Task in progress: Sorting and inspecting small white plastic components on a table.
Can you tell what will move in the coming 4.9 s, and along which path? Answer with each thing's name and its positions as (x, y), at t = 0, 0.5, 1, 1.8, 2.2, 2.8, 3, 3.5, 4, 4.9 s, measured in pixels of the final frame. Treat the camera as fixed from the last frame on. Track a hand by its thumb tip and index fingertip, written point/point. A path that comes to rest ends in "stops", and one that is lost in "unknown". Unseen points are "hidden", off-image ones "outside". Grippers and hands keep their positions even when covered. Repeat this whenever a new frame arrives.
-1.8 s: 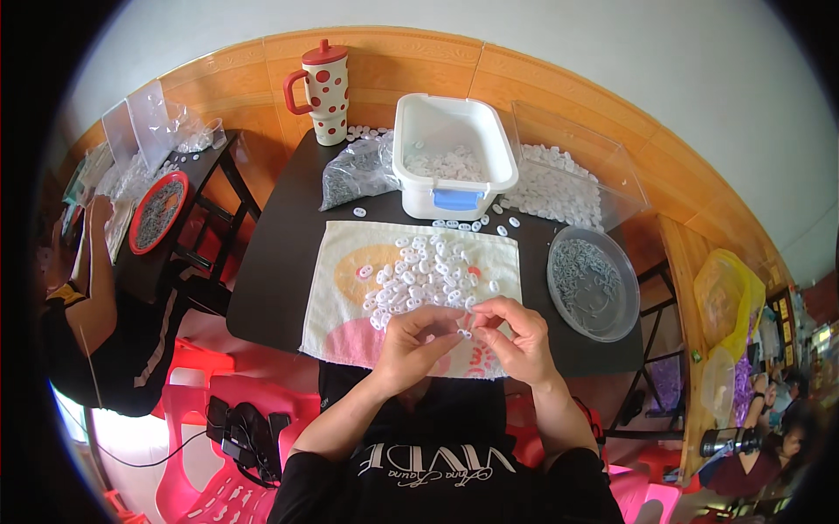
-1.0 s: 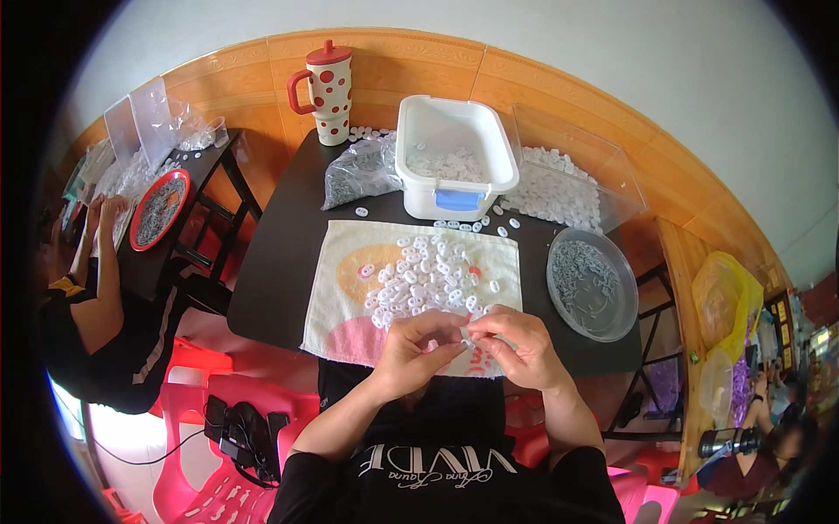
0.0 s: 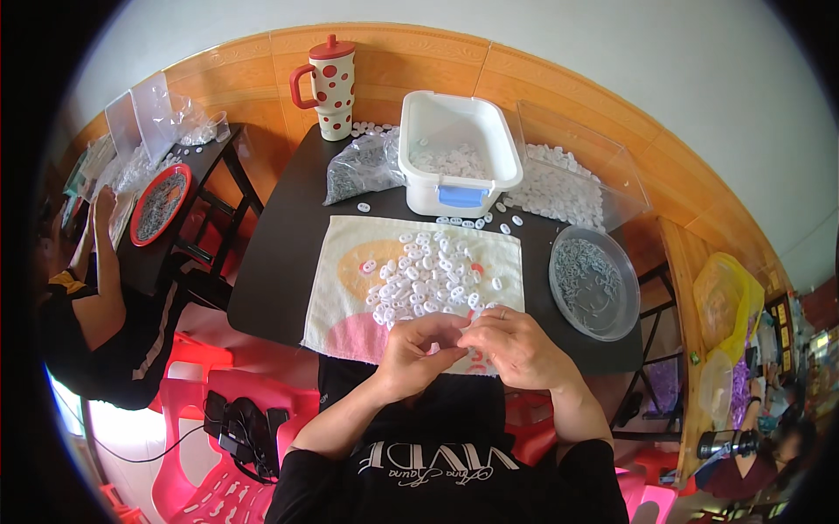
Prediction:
white oval plastic piece: (464, 341) (458, 338) (428, 324) (435, 335) (441, 338) (469, 334) (469, 335) stops
white oval plastic cap: hidden hidden hidden hidden hidden (478, 316) (478, 318) (474, 322) (471, 325) (465, 334)
left hand: (462, 352)/(468, 323) (450, 347)/(454, 325) (420, 332)/(426, 311) (427, 344)/(435, 320) (432, 346)/(441, 323) (462, 341)/(471, 312) (461, 341)/(473, 313) (457, 344)/(470, 319) (458, 346)/(471, 318) (457, 350)/(464, 322)
right hand: (482, 350)/(465, 341) (476, 339)/(471, 330) (456, 343)/(456, 334) (491, 335)/(478, 325) (497, 340)/(485, 332) (489, 318)/(487, 307) (487, 321)/(485, 312) (482, 326)/(481, 318) (481, 328)/(480, 321) (466, 349)/(470, 325)

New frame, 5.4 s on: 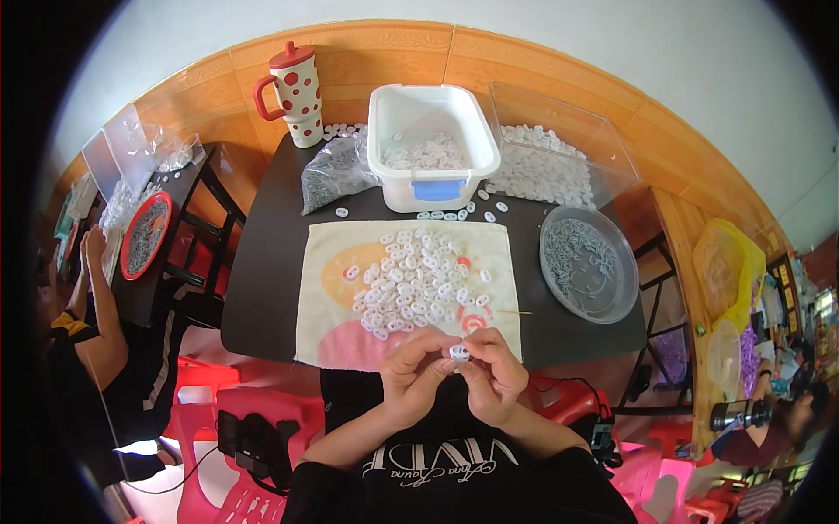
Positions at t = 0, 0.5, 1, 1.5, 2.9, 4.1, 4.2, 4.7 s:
white oval plastic piece: (459, 356) (458, 357) (547, 132) hidden hidden hidden hidden hidden
white oval plastic cap: (459, 351) (460, 353) (549, 129) hidden hidden hidden hidden hidden
left hand: (454, 361)/(457, 344) (452, 367)/(455, 343) (437, 356)/(442, 331) (446, 348)/(451, 334) (447, 330)/(454, 327) (449, 335)/(455, 305) stops
right hand: (459, 360)/(465, 344) (460, 361)/(464, 346) (572, 147)/(572, 137) (493, 307)/(486, 298) (572, 285)/(573, 280) (474, 322)/(473, 316) (467, 323)/(466, 316) (464, 324)/(463, 319)

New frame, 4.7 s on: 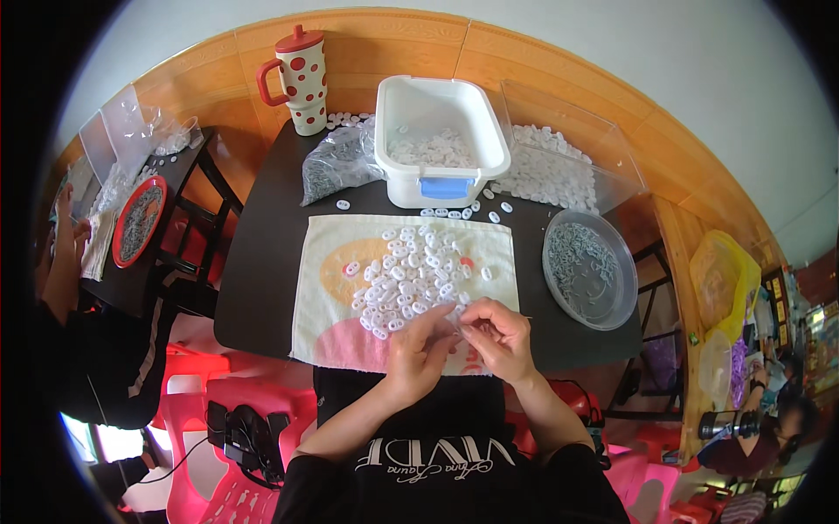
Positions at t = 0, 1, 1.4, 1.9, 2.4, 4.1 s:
left hand: (447, 338)/(451, 305) (447, 337)/(455, 307) (447, 340)/(451, 308) (448, 333)/(451, 325) (443, 328)/(453, 322) (446, 337)/(453, 313)

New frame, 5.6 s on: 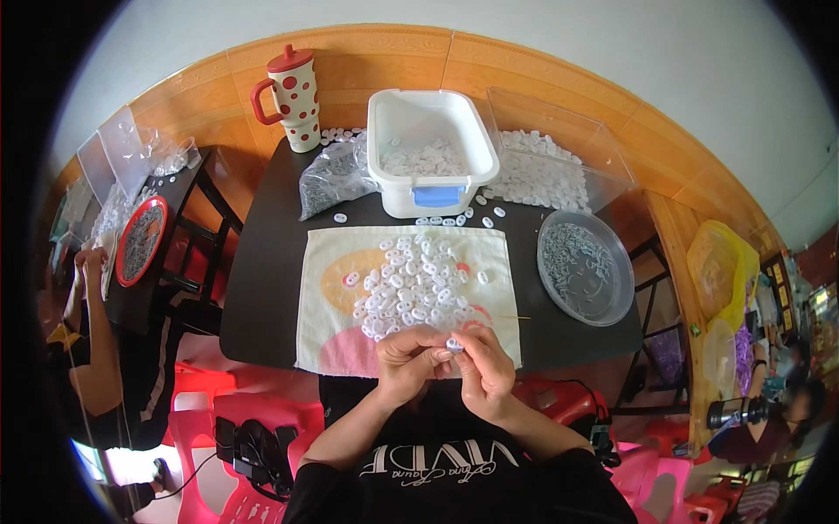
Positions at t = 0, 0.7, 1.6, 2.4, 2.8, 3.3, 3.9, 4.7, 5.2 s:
white oval plastic piece: hidden hidden hidden hidden hidden hidden (467, 320) (468, 339) (463, 342)
left hand: (446, 352)/(449, 339) (441, 350)/(442, 340) (451, 348)/(459, 337) (448, 338)/(450, 326) (433, 330)/(436, 316) (433, 327)/(436, 314) (459, 331)/(463, 318) (459, 343)/(462, 341) (465, 347)/(459, 339)
right hand: (458, 350)/(455, 333) (455, 350)/(451, 333) (493, 285)/(485, 274) (480, 299)/(477, 293) (489, 331)/(482, 325) (454, 305)/(448, 301) (473, 323)/(471, 316) (592, 298)/(589, 295) (592, 294)/(590, 292)

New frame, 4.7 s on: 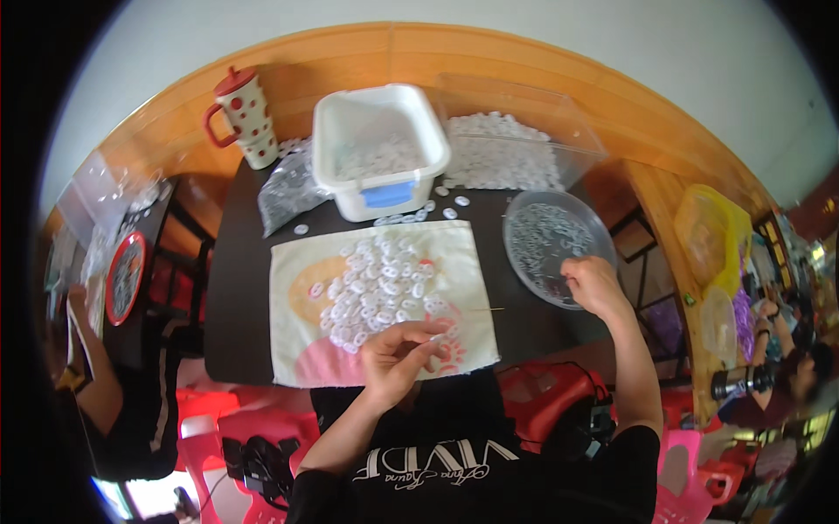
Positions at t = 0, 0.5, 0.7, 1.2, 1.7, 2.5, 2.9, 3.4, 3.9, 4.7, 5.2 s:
left hand: (429, 343)/(432, 340) (437, 346)/(428, 338) (438, 344)/(433, 338) (430, 341)/(431, 334) (429, 340)/(432, 322) (431, 339)/(435, 330) (432, 336)/(437, 326) (429, 339)/(430, 319) (428, 340)/(428, 318) (428, 342)/(425, 318) (423, 338)/(420, 313)
right hand: (572, 279)/(568, 276) (572, 275)/(570, 273) (573, 277)/(573, 275) (569, 269)/(570, 268) (472, 322)/(471, 319) (443, 325)/(444, 324) (448, 317)/(449, 317) (442, 320)/(442, 324) (438, 325)/(440, 327) (440, 325)/(430, 317) (478, 318)/(470, 313)

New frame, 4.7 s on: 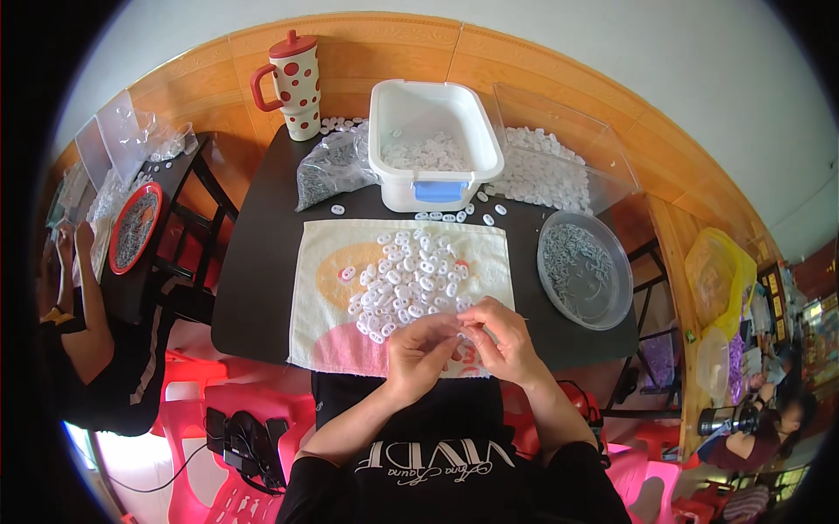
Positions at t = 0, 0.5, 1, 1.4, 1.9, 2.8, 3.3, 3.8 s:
white oval plastic cap: hidden hidden hidden (479, 321) (471, 323) (464, 328) stops
right hand: (470, 326)/(464, 317) (506, 325)/(501, 318) (495, 342)/(487, 331) (487, 317)/(487, 320) (478, 319)/(482, 322) (472, 324)/(474, 325) (470, 328)/(470, 323) (468, 343)/(468, 321)

